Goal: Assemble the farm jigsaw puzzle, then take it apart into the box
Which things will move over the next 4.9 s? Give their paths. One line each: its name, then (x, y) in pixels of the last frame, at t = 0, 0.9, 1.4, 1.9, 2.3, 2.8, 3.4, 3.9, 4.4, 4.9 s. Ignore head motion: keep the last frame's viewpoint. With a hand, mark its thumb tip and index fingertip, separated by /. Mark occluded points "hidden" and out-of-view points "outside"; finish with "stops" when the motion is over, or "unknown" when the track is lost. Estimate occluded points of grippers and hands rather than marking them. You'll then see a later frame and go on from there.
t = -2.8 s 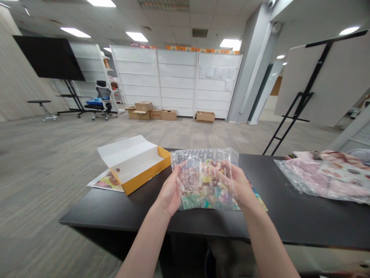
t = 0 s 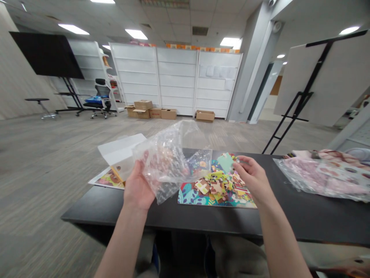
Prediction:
clear plastic bag: (171, 161) (189, 157) (228, 150) (283, 163) (311, 169) (319, 172) (311, 172) stops
mint green corner jigsaw piece: (225, 162) (202, 180) (190, 190) (190, 190) (190, 190) (190, 190) (189, 191) (187, 190) (172, 181) (173, 185)
left hand: (140, 160)/(148, 150) (157, 161)/(166, 153) (187, 165)/(183, 160) (189, 170)/(185, 161) (195, 183)/(194, 180) (186, 181)/(186, 179) (190, 197)/(191, 181) (187, 195)/(188, 183) (171, 181)/(171, 173) (170, 182)/(170, 176)
right hand: (231, 163)/(234, 160) (195, 184)/(194, 172) (245, 167)/(243, 167) unknown

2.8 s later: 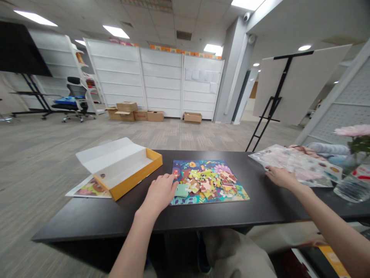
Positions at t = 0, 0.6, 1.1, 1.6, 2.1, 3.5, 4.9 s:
mint green corner jigsaw piece: (182, 190) (180, 191) (178, 191) (163, 183) (164, 187) (160, 188) (160, 188)
left hand: (177, 182)/(177, 181) (182, 198)/(182, 182) (179, 195)/(179, 184) (162, 184)/(161, 176) (161, 185)/(160, 179) (193, 200)/(194, 185) (229, 198)/(227, 190)
right hand: (267, 171)/(267, 168) (210, 152)/(208, 150) (191, 179)/(190, 179) (184, 187)/(187, 182) (190, 192)/(194, 186) (229, 177)/(230, 176) (227, 177)/(224, 167)

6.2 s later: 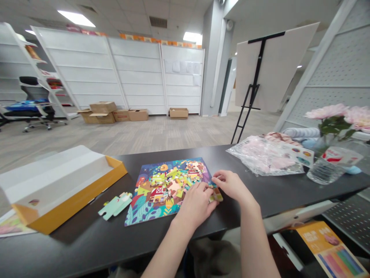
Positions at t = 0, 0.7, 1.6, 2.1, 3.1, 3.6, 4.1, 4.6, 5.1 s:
mint green corner jigsaw piece: (119, 204) (119, 204) (119, 204) (119, 204) (119, 204) (116, 204) (120, 204) (118, 192) (161, 175)
left hand: (216, 202)/(214, 197) (217, 203)/(212, 196) (216, 203)/(212, 198) (217, 203)/(213, 196) (115, 192)/(122, 187) (114, 212)/(115, 195) (116, 211)/(122, 195) (120, 194)/(125, 187) (160, 178)/(158, 173)
right hand: (215, 180)/(213, 181) (202, 155)/(201, 158) (198, 157)/(200, 158) (198, 157)/(201, 159) (200, 158)/(202, 159) (200, 157)/(202, 158) (200, 158)/(202, 158) (205, 152)/(206, 153) (185, 159)/(186, 163)

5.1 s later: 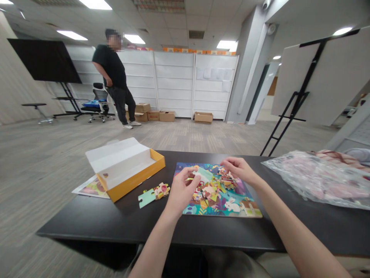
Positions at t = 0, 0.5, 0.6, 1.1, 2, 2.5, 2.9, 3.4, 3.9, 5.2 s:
mint green corner jigsaw piece: (203, 175) (233, 154) (238, 155) (230, 165) stops
pink and yellow jigsaw piece: (162, 190) (162, 190) (162, 190) (162, 190) (162, 190) (162, 190) (162, 190) (162, 190) (159, 189) (164, 202)
left hand: (202, 176)/(198, 172) (214, 179)/(209, 175) (210, 178)/(206, 176) (199, 180)/(197, 179) (198, 180)/(197, 179) (187, 175)/(184, 171) (185, 183)/(186, 180) (155, 188)/(155, 181) (162, 191)/(161, 182) (166, 203)/(168, 194)
right hand: (223, 163)/(221, 167) (234, 158)/(236, 154) (238, 157)/(240, 154) (234, 166)/(234, 165) (234, 168)/(231, 166) (234, 167)/(232, 165) (234, 167)/(232, 166) (234, 167)/(232, 166) (234, 167)/(232, 166) (226, 175)/(228, 173)

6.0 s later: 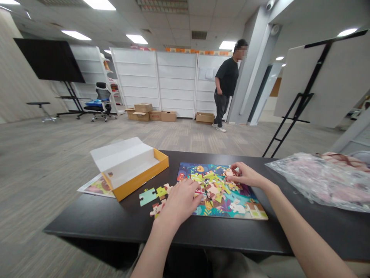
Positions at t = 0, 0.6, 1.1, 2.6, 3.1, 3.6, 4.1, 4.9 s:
fence pattern edge jigsaw piece: hidden hidden hidden hidden (237, 204) (242, 209) stops
red and brown jigsaw piece: (231, 174) (236, 170) (260, 181) (261, 186) stops
left hand: (201, 194)/(199, 193) (199, 193)/(198, 192) (197, 191)/(197, 192) (206, 194)/(205, 197) (234, 215)/(228, 201) (239, 216)/(242, 207) (242, 215)/(248, 211) (250, 218)/(250, 207)
right hand: (229, 178)/(231, 171) (237, 166)/(237, 163) (258, 172)/(260, 172) (236, 173)/(241, 174) (238, 196)/(238, 190) (239, 185)/(242, 185) (237, 177)/(236, 179) (237, 178)/(235, 179)

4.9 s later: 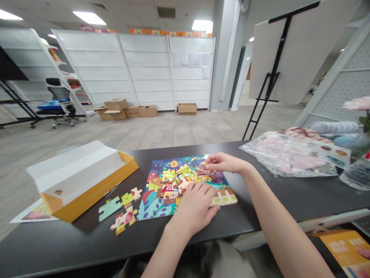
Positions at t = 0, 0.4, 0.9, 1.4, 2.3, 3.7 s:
pink jigsaw piece: hidden (191, 183) (186, 185) (142, 178) hidden hidden
yellow-green jigsaw piece: hidden hidden hidden (153, 186) (153, 186) (152, 175)
left hand: (219, 207)/(219, 196) (192, 187)/(194, 179) (189, 193)/(186, 182) (140, 182)/(140, 173) (144, 188)/(145, 178) (148, 179)/(150, 167)
right hand: (205, 169)/(206, 169) (205, 159)/(209, 161) (204, 161)/(207, 163) (204, 161)/(208, 162) (204, 161)/(208, 162) (204, 176)/(206, 168)

